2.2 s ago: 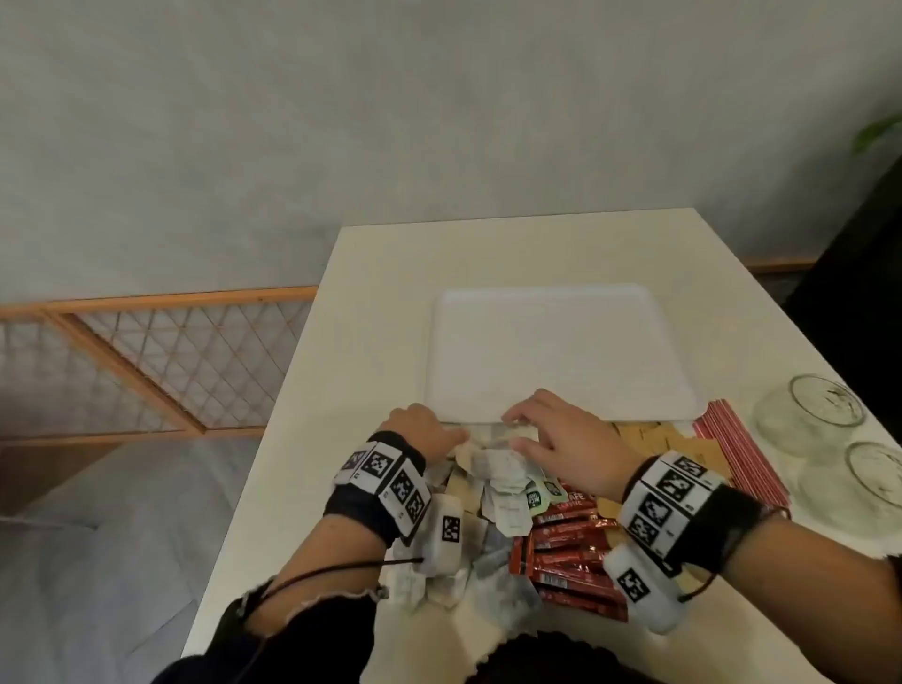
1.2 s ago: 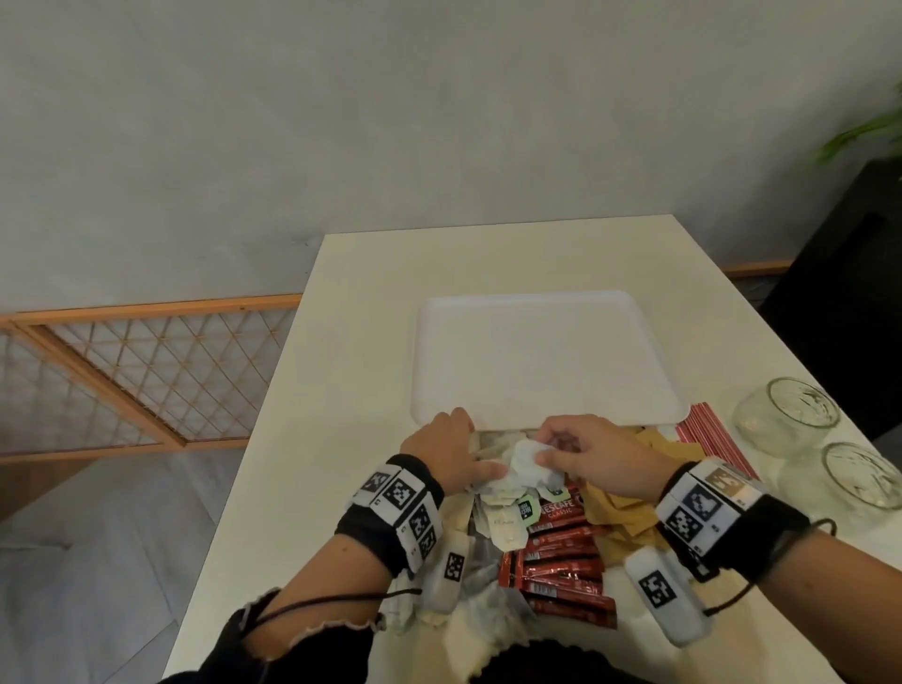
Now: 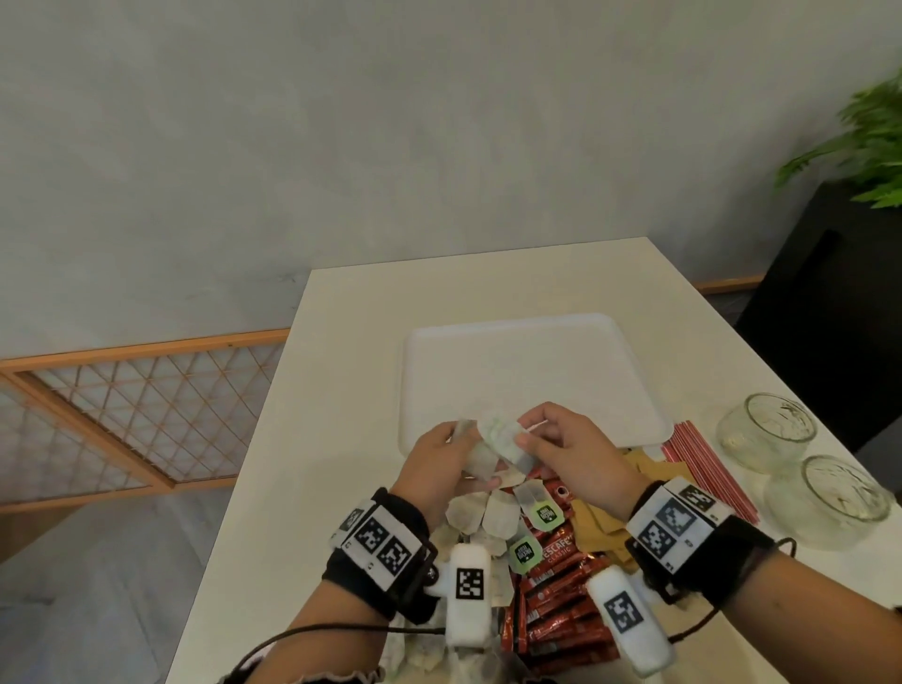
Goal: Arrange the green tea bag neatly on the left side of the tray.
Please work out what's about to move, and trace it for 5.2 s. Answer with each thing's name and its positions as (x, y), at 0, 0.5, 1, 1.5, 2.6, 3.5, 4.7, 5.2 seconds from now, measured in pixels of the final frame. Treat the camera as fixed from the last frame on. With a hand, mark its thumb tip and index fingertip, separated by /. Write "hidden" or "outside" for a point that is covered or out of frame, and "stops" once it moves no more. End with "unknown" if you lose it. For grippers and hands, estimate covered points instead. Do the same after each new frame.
bunch of tea bags: (495, 444) (446, 413) (433, 376) (395, 359) (379, 341) (428, 303) (393, 346) (401, 343)
green-tagged tea bag: hidden hidden hidden (424, 365) (420, 338) hidden (413, 320) (413, 320)
left hand: (483, 427)/(491, 433) (452, 393)/(451, 395) (448, 354)/(450, 364) (408, 348)/(412, 349) (381, 329)/(383, 328) (437, 304)/(444, 311) (385, 329)/(395, 341) (396, 328)/(405, 338)
right hand: (516, 434)/(516, 431) (503, 397)/(515, 405) (460, 368)/(451, 376) (428, 347)/(426, 352) (429, 316)/(428, 322) (447, 289)/(461, 298) (453, 322)/(452, 327) (445, 313)/(448, 314)

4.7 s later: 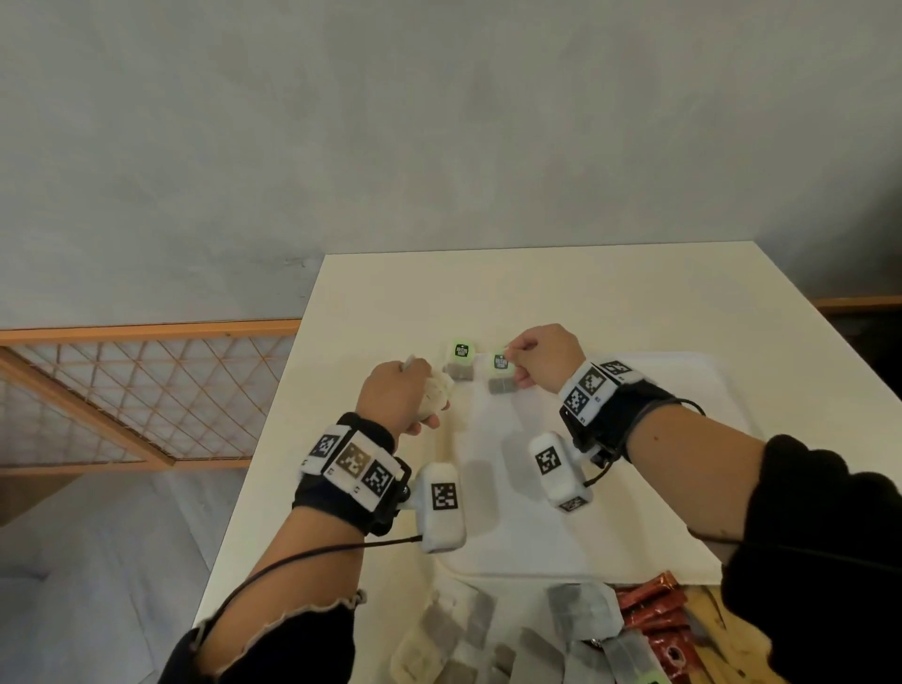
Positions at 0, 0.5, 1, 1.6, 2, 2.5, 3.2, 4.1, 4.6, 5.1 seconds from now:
bunch of tea bags: (430, 389) (440, 386) (483, 402) hidden hidden hidden hidden hidden hidden hidden
green-tagged tea bag: (500, 371) (487, 356) stops
green-tagged tea bag: hidden hidden hidden (547, 388) (532, 387) (512, 383) (517, 355) stops
green-tagged tea bag: hidden hidden hidden (474, 459) (492, 395) (489, 385) (430, 363) (478, 369) (468, 391) (459, 366)
left hand: (421, 367)/(432, 382) (435, 365)/(446, 377) (490, 363)/(499, 378) (484, 446)/(488, 436) (515, 393)/(521, 377) (504, 379)/(518, 379) (422, 347)/(433, 358) (502, 361)/(477, 353) (455, 384)/(453, 384) (459, 381)/(456, 363)
right hand: (509, 354)/(507, 360) (498, 337)/(500, 338) (486, 357)/(492, 373) (561, 375)/(549, 382) (547, 383)/(540, 380) (540, 379)/(519, 381) (521, 348)/(528, 356) (471, 341)/(490, 352) (475, 378)/(481, 382) (468, 351)/(472, 353)

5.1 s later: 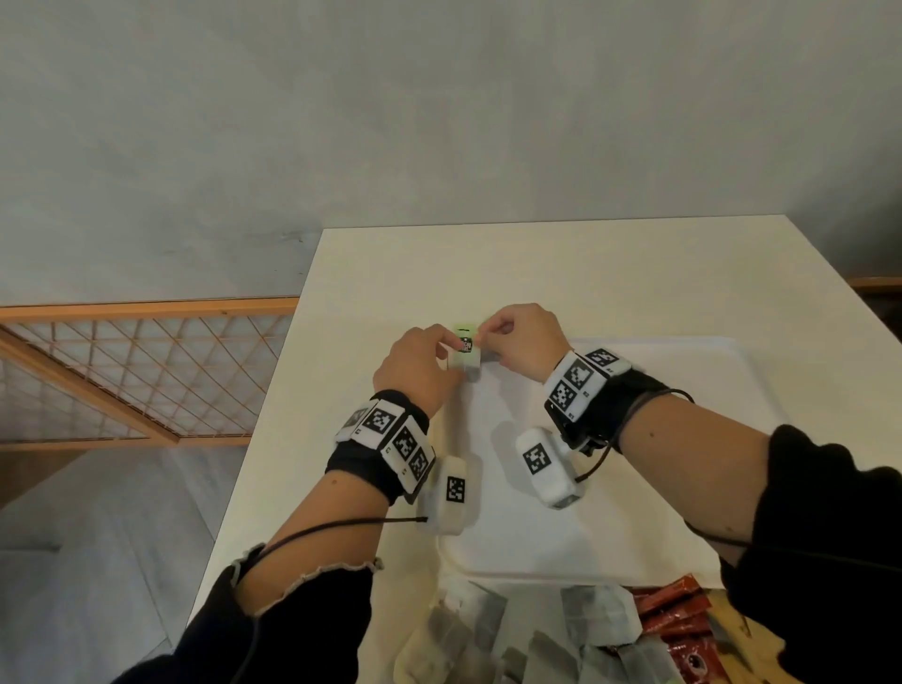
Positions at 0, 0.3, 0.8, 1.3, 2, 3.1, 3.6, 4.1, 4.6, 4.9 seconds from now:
bunch of tea bags: hidden hidden hidden outside outside (586, 542) (576, 523) (550, 490) (507, 437) (464, 415)
green-tagged tea bag: hidden hidden hidden hidden hidden hidden hidden hidden (539, 466) (513, 427)
left hand: (466, 367)/(464, 348) (454, 370)/(469, 358) (503, 401)/(495, 380) outside outside (576, 514)/(597, 503) (603, 550)/(587, 503) (577, 513)/(567, 492) (540, 464)/(538, 442) (484, 421)/(484, 414)
right hand: (476, 335)/(480, 336) (543, 341)/(543, 335) (551, 390)/(558, 384) outside/(575, 682) outside (602, 543)/(589, 546) (605, 522)/(598, 491) (591, 474)/(610, 492) (548, 430)/(538, 427) (517, 406)/(519, 410)

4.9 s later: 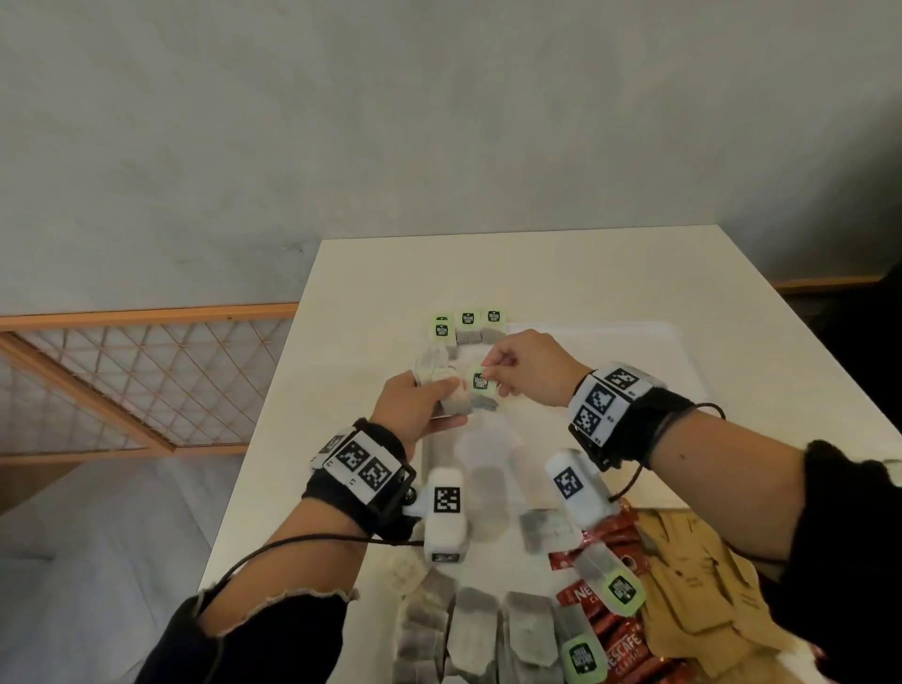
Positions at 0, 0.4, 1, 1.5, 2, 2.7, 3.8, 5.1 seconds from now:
bunch of tea bags: (441, 378) (423, 368) (447, 363) (470, 348) (468, 347) (441, 351) (475, 392) (400, 367)
green-tagged tea bag: (482, 389) (477, 349) (472, 339) (468, 331) stops
green-tagged tea bag: hidden hidden hidden (508, 358) (496, 361) (497, 337) stops
green-tagged tea bag: hidden hidden hidden hidden hidden hidden (512, 398) (457, 358)
left hand: (457, 381)/(458, 378) (437, 364)/(438, 365) (454, 372)/(460, 360) (501, 363)/(495, 356) (495, 360)/(495, 360) (462, 362)/(460, 364) (497, 405)/(499, 405) (405, 369)/(414, 360)
right hand: (485, 371)/(486, 375) (483, 328)/(479, 332) (461, 326)/(464, 335) (512, 344)/(524, 353) (511, 349)/(513, 342) (508, 324)/(510, 333) (513, 378)/(528, 392) (469, 345)/(469, 351)

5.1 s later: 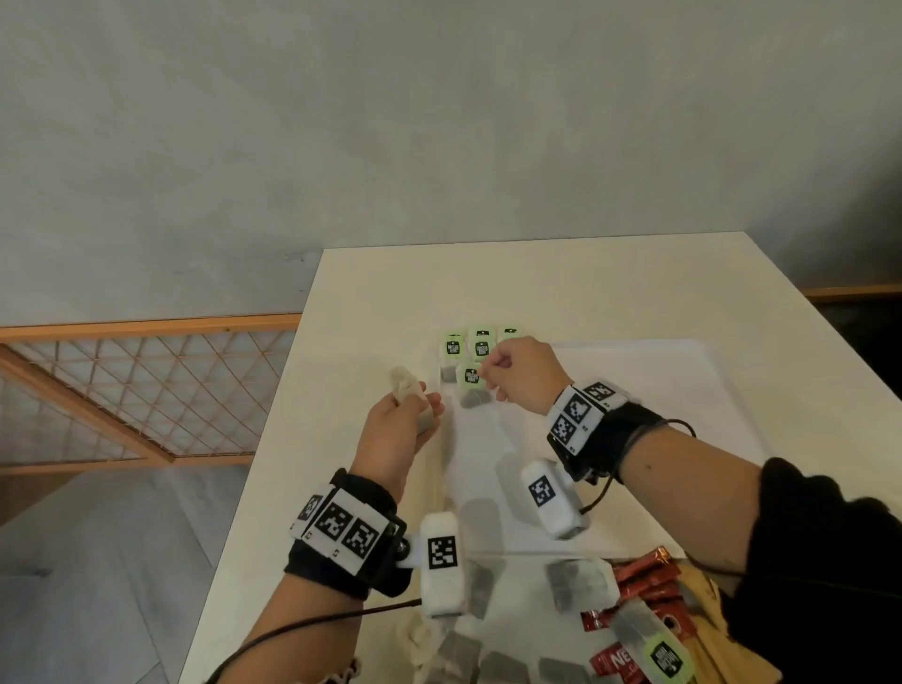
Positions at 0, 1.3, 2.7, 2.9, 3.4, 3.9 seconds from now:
bunch of tea bags: (411, 395) (480, 410) hidden hidden hidden hidden
green-tagged tea bag: (474, 384) (457, 366) stops
green-tagged tea bag: hidden (552, 432) (486, 371) stops
green-tagged tea bag: hidden hidden (447, 392) (454, 390) (514, 385) (513, 400)
left hand: (417, 397)/(426, 386) (503, 411)/(507, 436) (467, 404)/(480, 387) (460, 407)/(473, 393) (508, 402)/(508, 380) (511, 394)/(513, 409)
right hand: (486, 369)/(485, 375) (571, 398)/(578, 416) (492, 353)/(498, 364) (501, 348)/(496, 328) (527, 368)/(537, 376) (526, 385)/(530, 373)

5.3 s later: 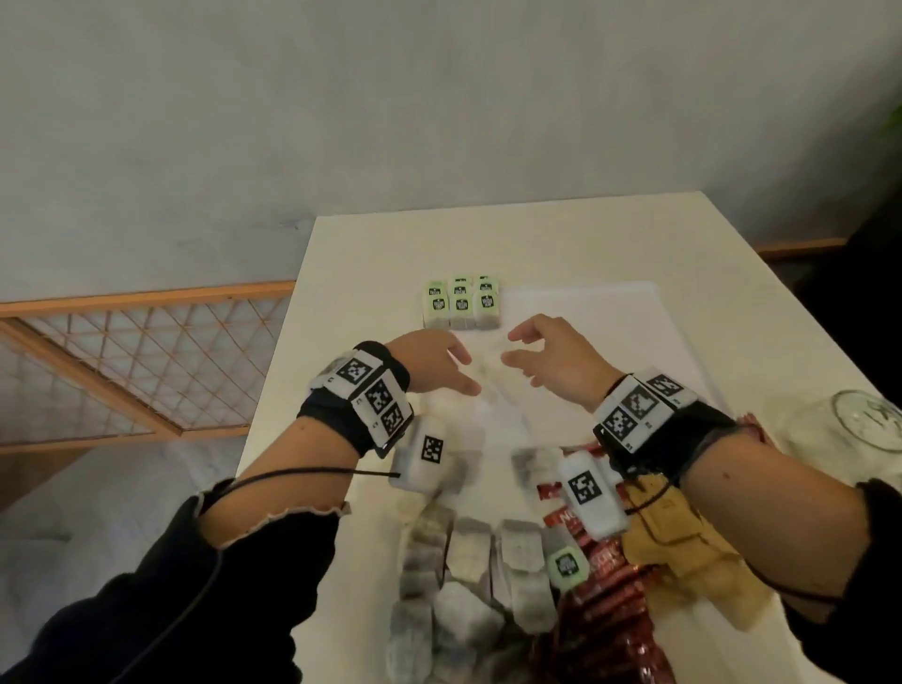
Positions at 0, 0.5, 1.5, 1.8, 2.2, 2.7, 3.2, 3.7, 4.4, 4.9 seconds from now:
bunch of tea bags: hidden hidden (444, 507) (491, 443) (550, 437) (525, 425) (520, 396) (465, 353) (398, 339) (431, 325)
green-tagged tea bag: hidden hidden hidden hidden hidden (574, 408) (541, 386) (491, 358) (438, 323) (435, 302)
left hand: (482, 386)/(468, 360) (449, 513)/(452, 478) (451, 542)/(462, 513) (522, 467)/(522, 434) (570, 444)/(559, 431) (546, 443)/(535, 438) (554, 402)/(548, 385) (483, 361)/(485, 355) (403, 325)/(407, 335) (450, 338)/(451, 329)
right hand: (501, 355)/(511, 340) (517, 523)/(513, 514) (523, 518)/(520, 503) (502, 510)/(506, 474) (561, 451)/(576, 450) (586, 397)/(588, 417) (557, 373)/(537, 371) (495, 341)/(487, 336) (444, 312)/(448, 316) (450, 297)/(450, 308)

